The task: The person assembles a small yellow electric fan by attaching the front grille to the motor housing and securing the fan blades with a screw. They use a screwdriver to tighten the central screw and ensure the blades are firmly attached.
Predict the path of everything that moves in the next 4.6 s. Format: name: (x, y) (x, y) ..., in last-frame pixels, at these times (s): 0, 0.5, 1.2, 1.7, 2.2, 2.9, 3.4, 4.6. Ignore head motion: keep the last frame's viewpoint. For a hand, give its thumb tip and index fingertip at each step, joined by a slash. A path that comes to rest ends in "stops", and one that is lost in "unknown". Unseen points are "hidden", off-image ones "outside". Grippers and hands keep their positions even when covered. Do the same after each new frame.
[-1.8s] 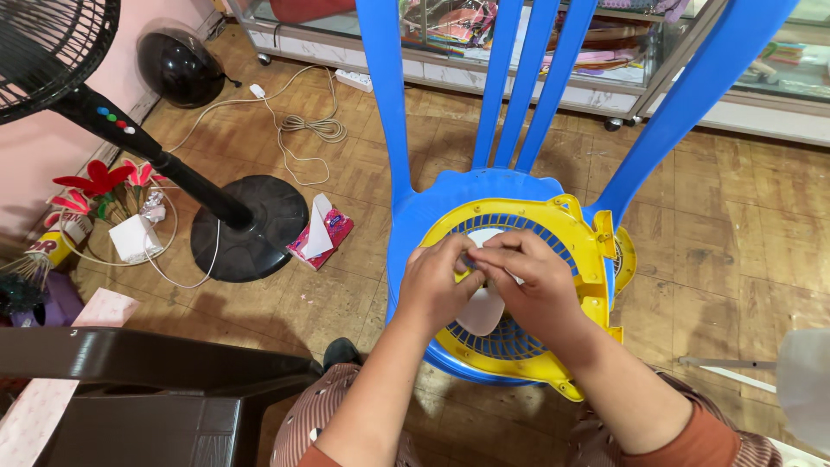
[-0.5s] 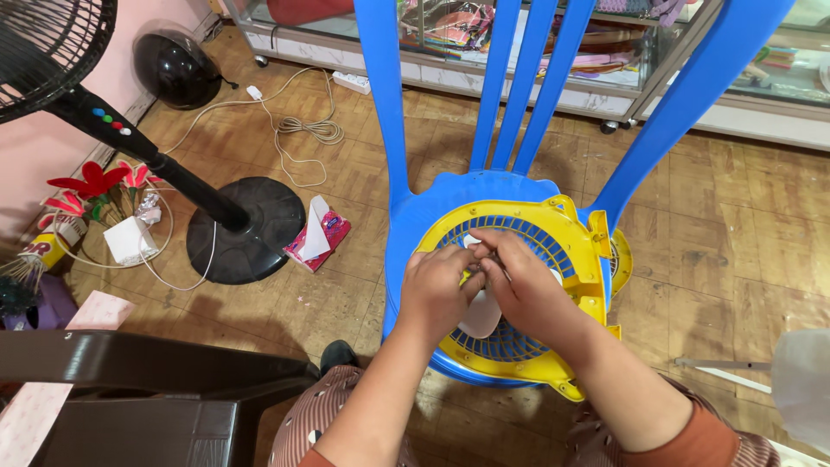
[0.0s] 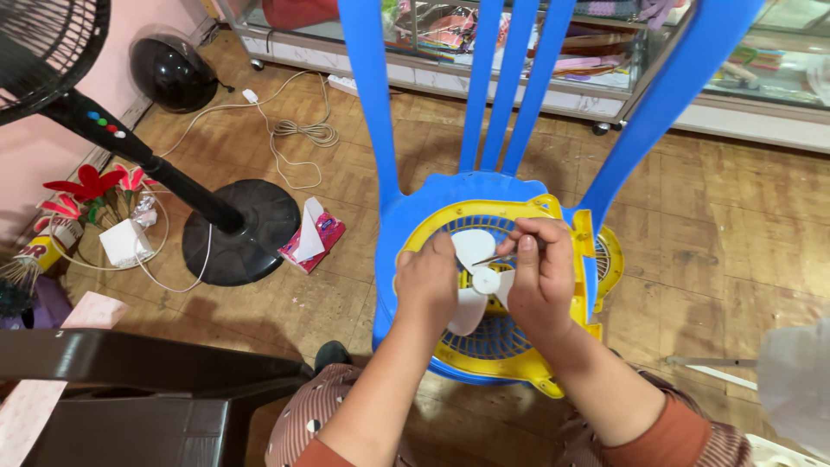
yellow fan housing with white blades: (490, 285) (475, 288) (479, 288) (479, 289) (475, 291) (511, 263) stops
small screwdriver with brass-colored cap: (501, 254) (503, 261) (505, 264) (507, 265) (501, 267) (589, 216) outside outside
left hand: (449, 262)/(448, 256) (441, 274)/(441, 276) (440, 280)/(439, 279) (441, 279)/(441, 279) (435, 279)/(437, 279) (502, 195)/(497, 180) outside outside
right hand: (523, 241)/(519, 227) (515, 243)/(513, 230) (518, 240)/(516, 228) (517, 241)/(515, 229) (512, 241)/(510, 229) (597, 182)/(593, 171) outside outside

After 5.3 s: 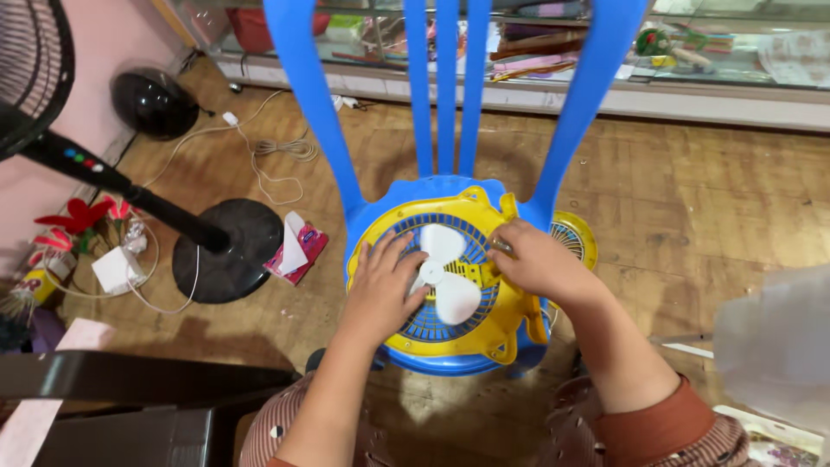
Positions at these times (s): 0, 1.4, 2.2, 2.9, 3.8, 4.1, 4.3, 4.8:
yellow fan housing with white blades: (438, 279) (453, 296) (456, 298) (453, 300) (442, 303) (441, 304) (442, 303) (449, 301)
small screwdriver with brass-colored cap: (498, 246) (485, 306) (472, 298) (480, 314) (481, 320) (483, 316) (480, 317) (468, 323)
left hand: (424, 291)/(422, 259) (391, 255)/(387, 230) (392, 261)/(388, 235) (393, 264)/(388, 236) (388, 271)/(380, 243) (388, 269)/(381, 241) (389, 269)/(381, 241) (394, 266)/(388, 238)
right hand: (490, 254)/(493, 239) (482, 318)/(475, 306) (467, 309)/(469, 294) (470, 323)/(483, 307) (483, 324)/(495, 316) (483, 319)/(497, 313) (476, 321)/(490, 314) (457, 336)/(464, 318)

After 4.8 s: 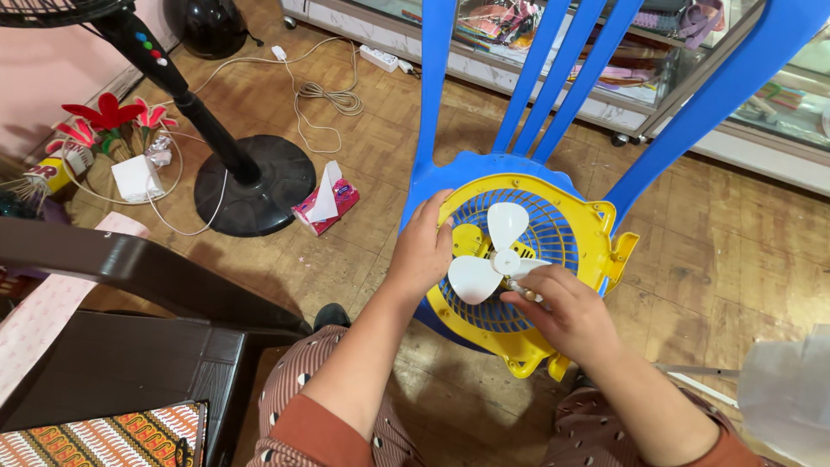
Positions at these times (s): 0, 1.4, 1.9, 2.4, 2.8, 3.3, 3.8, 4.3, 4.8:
small screwdriver with brass-colored cap: (524, 291) (544, 286) (577, 271) (577, 272) (570, 273) (564, 270) (553, 268) (533, 262) (546, 252)
left hand: (449, 221)/(447, 190) (453, 210)/(454, 183) (453, 213)/(456, 184) (457, 227)/(464, 195) (453, 223)/(458, 193) (452, 222)/(457, 195) (450, 230)/(453, 201) stops
right hand: (508, 302)/(523, 285) (548, 299)/(553, 276) (590, 271)/(597, 260) (583, 274)/(596, 266) (568, 278)/(589, 269) (564, 275)/(582, 264) (541, 273)/(569, 269) (519, 264)/(544, 262) (535, 248)/(560, 251)

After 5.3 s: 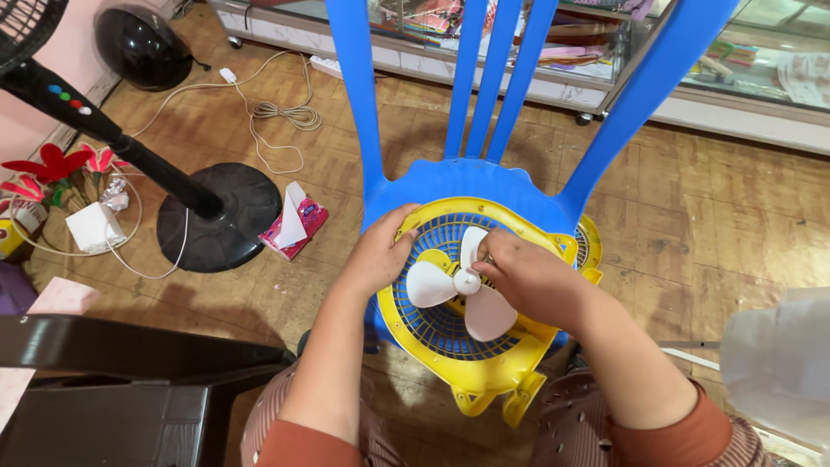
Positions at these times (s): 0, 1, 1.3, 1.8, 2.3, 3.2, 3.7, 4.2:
small screwdriver with brass-colored cap: (482, 263) hidden hidden (487, 277) (500, 269) (500, 262) (496, 274) (505, 259)
left hand: (415, 231)/(417, 206) (431, 232)/(436, 207) (433, 233)/(440, 208) (502, 299)/(504, 288) (493, 294)/(500, 272) (487, 290)/(489, 276) (488, 296)/(496, 274) (490, 293)/(495, 271)
right hand: (476, 270)/(488, 259) (478, 250)/(477, 272) (494, 252)/(495, 260) (491, 262)/(507, 259) (497, 282)/(495, 267) (484, 274)/(502, 258) (493, 289)/(486, 269) (496, 270)/(495, 251)

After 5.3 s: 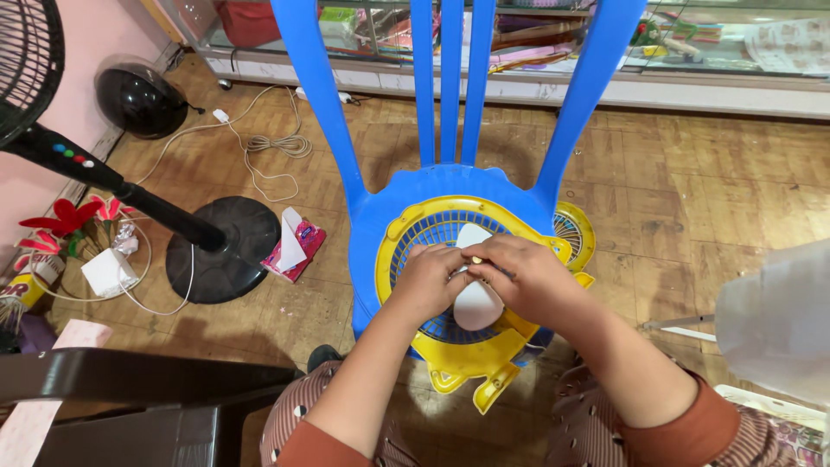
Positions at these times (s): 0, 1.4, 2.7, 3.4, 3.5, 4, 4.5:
left hand: (476, 274)/(475, 258) (416, 264)/(409, 248) stops
right hand: (474, 272)/(467, 253) (500, 269)/(513, 256) (508, 279)/(512, 275) (492, 286)/(489, 284) (503, 282)/(505, 274) (506, 283)/(493, 282) (515, 280)/(514, 278)

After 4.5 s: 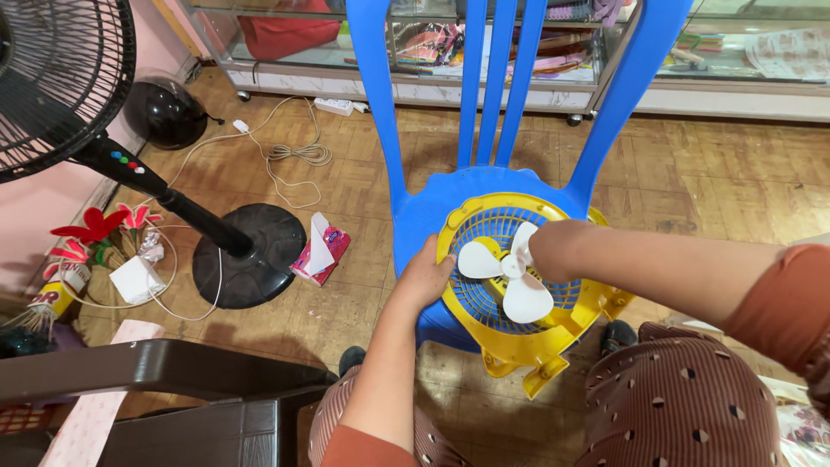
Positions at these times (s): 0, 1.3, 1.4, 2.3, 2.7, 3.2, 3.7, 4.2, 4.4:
left hand: (453, 255)/(446, 242) (453, 257)/(446, 243) (452, 257)/(446, 243) (454, 257)/(446, 245) (454, 256)/(449, 244) (455, 253)/(446, 234) (529, 276)/(531, 259) (532, 258)/(537, 246) (527, 256)/(530, 241)
right hand: (552, 269)/(550, 268) (545, 274)/(547, 270) (542, 272)/(541, 267) (551, 268)/(531, 266) (559, 275)/(547, 268) (545, 277)/(542, 275) (540, 282)/(526, 273) (531, 253)/(544, 237) (530, 254)/(535, 234)

